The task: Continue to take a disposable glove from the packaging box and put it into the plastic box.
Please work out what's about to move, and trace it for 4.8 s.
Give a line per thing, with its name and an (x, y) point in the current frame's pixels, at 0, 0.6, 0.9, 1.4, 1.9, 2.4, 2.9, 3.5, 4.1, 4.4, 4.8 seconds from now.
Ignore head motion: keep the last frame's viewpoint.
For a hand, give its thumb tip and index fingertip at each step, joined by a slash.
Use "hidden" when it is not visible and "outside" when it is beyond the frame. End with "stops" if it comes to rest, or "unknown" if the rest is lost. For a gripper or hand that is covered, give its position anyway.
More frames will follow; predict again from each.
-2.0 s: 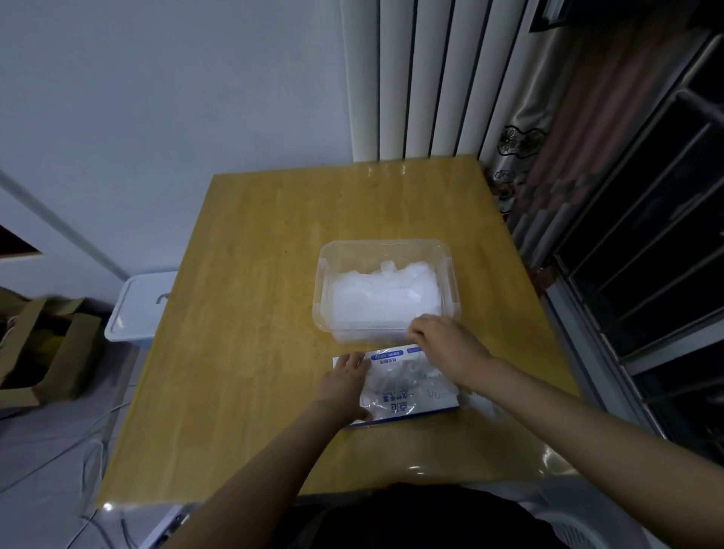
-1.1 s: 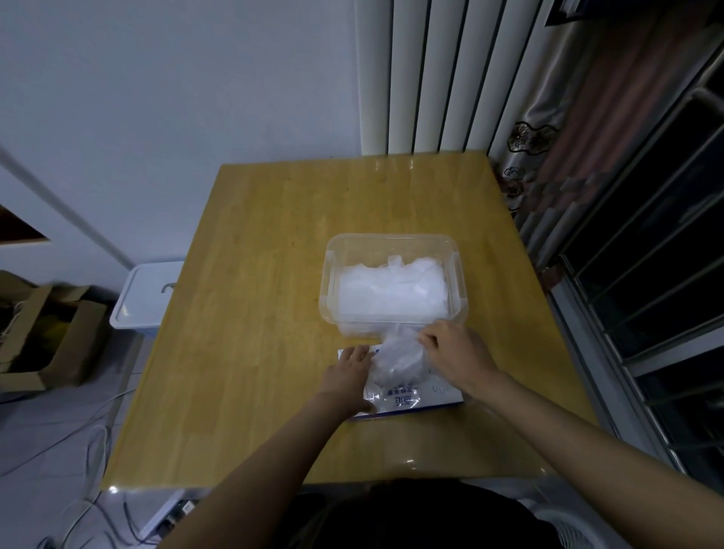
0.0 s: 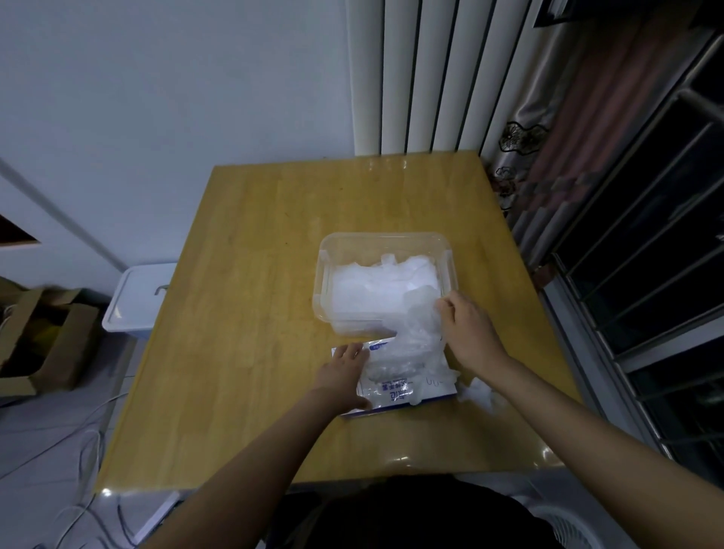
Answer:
translucent disposable glove: (416, 331) (435, 277) (413, 273) (389, 271) (392, 285) (385, 287) (383, 287) (383, 283) (383, 283) (383, 283) hidden
left hand: (372, 402)/(368, 343) (371, 396)/(369, 349) (380, 301)/(362, 268) (349, 234)/(360, 258) (352, 267)/(350, 260) (352, 289)/(356, 269) (338, 287)/(357, 239) (362, 286)/(373, 259) (347, 313)/(370, 280) (360, 280)/(368, 263) (378, 323)/(388, 320)
right hand: (438, 300)/(436, 313) (458, 243)/(456, 258) (418, 240)/(414, 252) (422, 238)/(428, 259) (417, 266)/(418, 266) (392, 296)/(375, 284) (396, 297)/(394, 274) (385, 273)/(370, 262) (410, 300)/(392, 274) (386, 272)/(388, 268) (400, 340)/(400, 332)

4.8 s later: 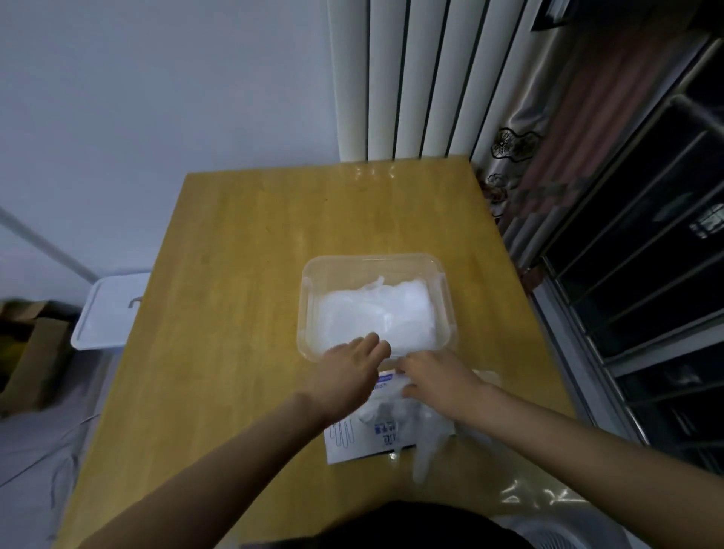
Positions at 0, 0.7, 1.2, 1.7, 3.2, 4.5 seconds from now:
white and blue glove packaging box: (387, 417) (363, 422) (369, 521) (369, 521) (345, 411) (343, 401)
translucent disposable glove: (425, 423) (395, 416) (397, 413) (400, 397) (367, 369) (372, 331)
left hand: (370, 366)/(380, 361) (354, 431)/(353, 377) (384, 393)/(390, 361) (362, 357)/(364, 359) (346, 295)/(343, 304) (351, 284)/(346, 281)
right hand: (394, 382)/(393, 371) (402, 393)/(398, 376) (403, 369)/(405, 380) (418, 345)/(412, 355) (374, 423)/(362, 389) (373, 281)/(379, 274)

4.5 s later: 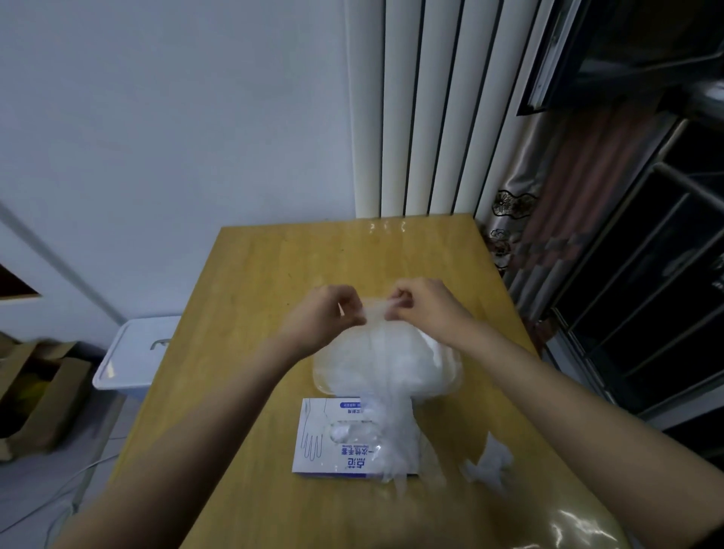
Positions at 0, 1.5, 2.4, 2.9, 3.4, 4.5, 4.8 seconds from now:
translucent disposable glove: (382, 357) (389, 343) (386, 342) hidden hidden hidden hidden
translucent disposable glove: (396, 446) (396, 446) (396, 446) (394, 439) (399, 395) (391, 367) (393, 283)
left hand: (364, 317)/(360, 314) (359, 364)/(373, 333) (355, 357)/(371, 339) (381, 435)/(386, 417) (376, 447)/(386, 421) (357, 335)/(355, 338) (356, 280)/(361, 276)
right hand: (384, 315)/(388, 308) (391, 356)/(379, 331) (381, 347)/(389, 352) (403, 419)/(410, 430) (431, 364)/(429, 380) (419, 331)/(420, 332) (432, 268)/(426, 268)

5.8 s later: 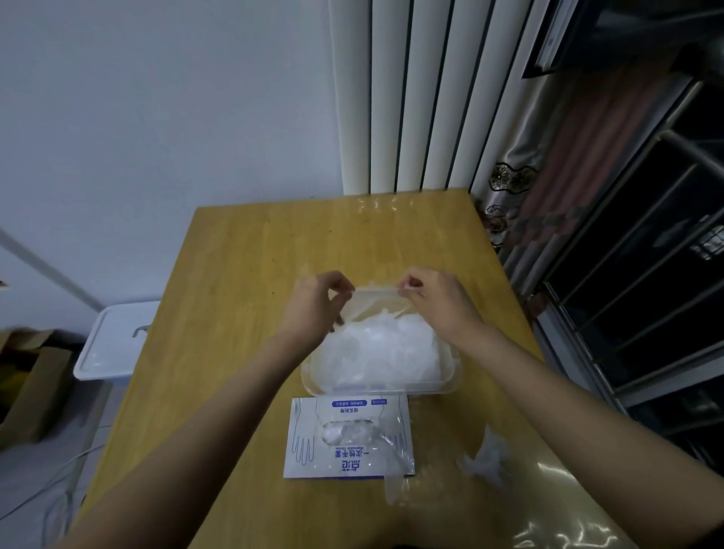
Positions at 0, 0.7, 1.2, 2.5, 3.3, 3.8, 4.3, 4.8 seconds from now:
white and blue glove packaging box: (348, 436) (348, 436) (348, 436) (348, 436) (363, 441) stops
translucent disposable glove: (376, 328) (374, 320) (377, 320) (379, 350) hidden hidden hidden hidden
translucent disposable glove: (353, 432) (353, 432) (353, 432) (353, 432) (367, 438) (354, 440) (362, 443) (339, 442)
left hand: (348, 288)/(351, 290) (330, 351)/(341, 350) (361, 331)/(363, 319) (351, 434)/(371, 412) (359, 437)/(357, 414) (346, 419)/(344, 419) (351, 459)/(342, 399) (344, 465)/(328, 399)
right hand: (399, 289)/(399, 291) (383, 356)/(381, 359) (382, 326)/(365, 317) (360, 445)/(370, 414) (378, 429)/(390, 426) (361, 422)/(358, 420) (371, 412)/(360, 411) (340, 431)/(346, 428)

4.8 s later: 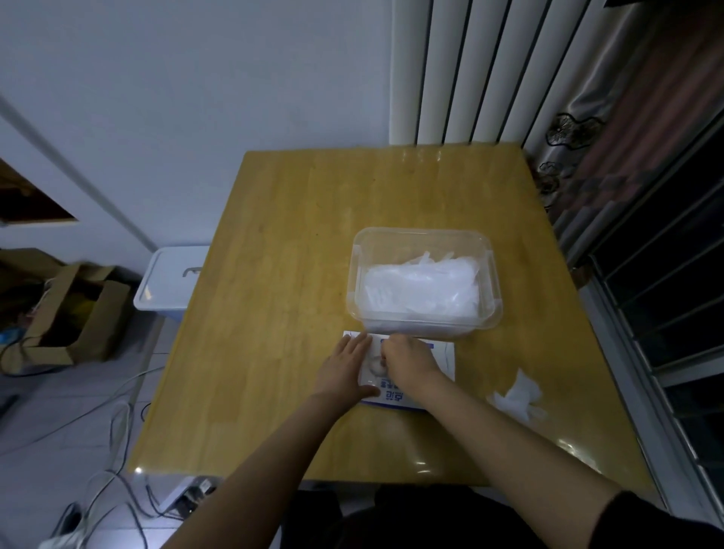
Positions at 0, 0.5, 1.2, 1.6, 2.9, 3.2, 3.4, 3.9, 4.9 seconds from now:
translucent disposable glove: (377, 364) (383, 363) (391, 370) (395, 375) (418, 369) (420, 360) (422, 370) (446, 338) (431, 283)
left hand: (380, 386)/(367, 328) (381, 384)/(369, 327) (379, 382)/(368, 326) (381, 385)/(368, 327) (402, 356)/(400, 357) (373, 359)/(370, 352) (409, 373)/(416, 355) (409, 383)/(418, 358) (417, 268)/(410, 273)
right hand: (378, 355)/(383, 355) (389, 356)/(387, 343) (414, 396)/(417, 378) (402, 357)/(412, 369) (427, 340)/(425, 349) (443, 336)/(446, 349) (428, 352)/(438, 364) (474, 309)/(464, 320) (447, 253)/(456, 252)

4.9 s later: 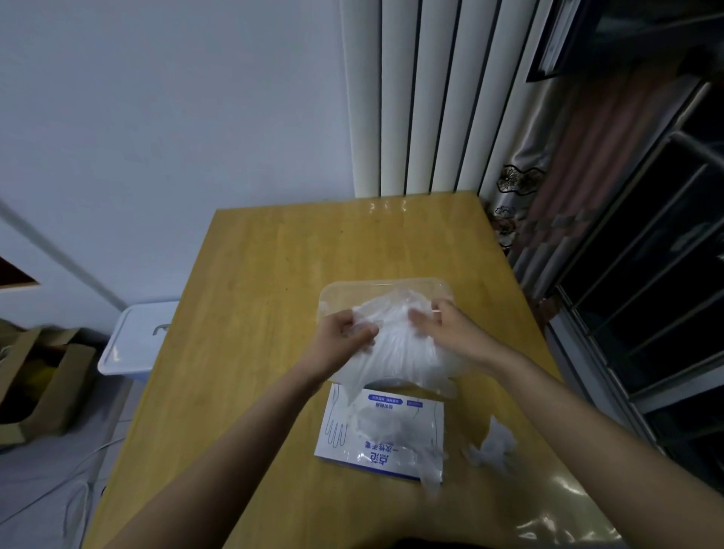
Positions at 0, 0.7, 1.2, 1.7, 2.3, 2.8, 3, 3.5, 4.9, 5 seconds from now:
translucent disposable glove: (393, 340) (387, 319) (389, 336) (386, 333) (386, 334) (387, 338) (387, 338) (387, 338) hidden hidden
translucent disposable glove: (387, 426) (387, 426) (387, 426) (387, 426) (387, 426) (387, 426) (387, 426) (387, 426) (394, 384) (390, 377)
left hand: (377, 326)/(372, 331) (358, 312)/(334, 289) (344, 333)/(353, 327) (347, 335)/(356, 329) (371, 335)/(377, 319) (360, 369)/(378, 332) (368, 351)/(376, 324) (366, 401)/(387, 399) (381, 359)/(377, 363) (367, 349)/(367, 358)
right hand: (405, 310)/(417, 305) (426, 299)/(417, 317) (419, 303)/(425, 296) (391, 336)/(368, 321) (398, 328)/(379, 315) (407, 354)/(395, 336) (396, 341)/(386, 320) (375, 432)/(376, 396) (406, 341)/(402, 361) (416, 328)/(414, 350)

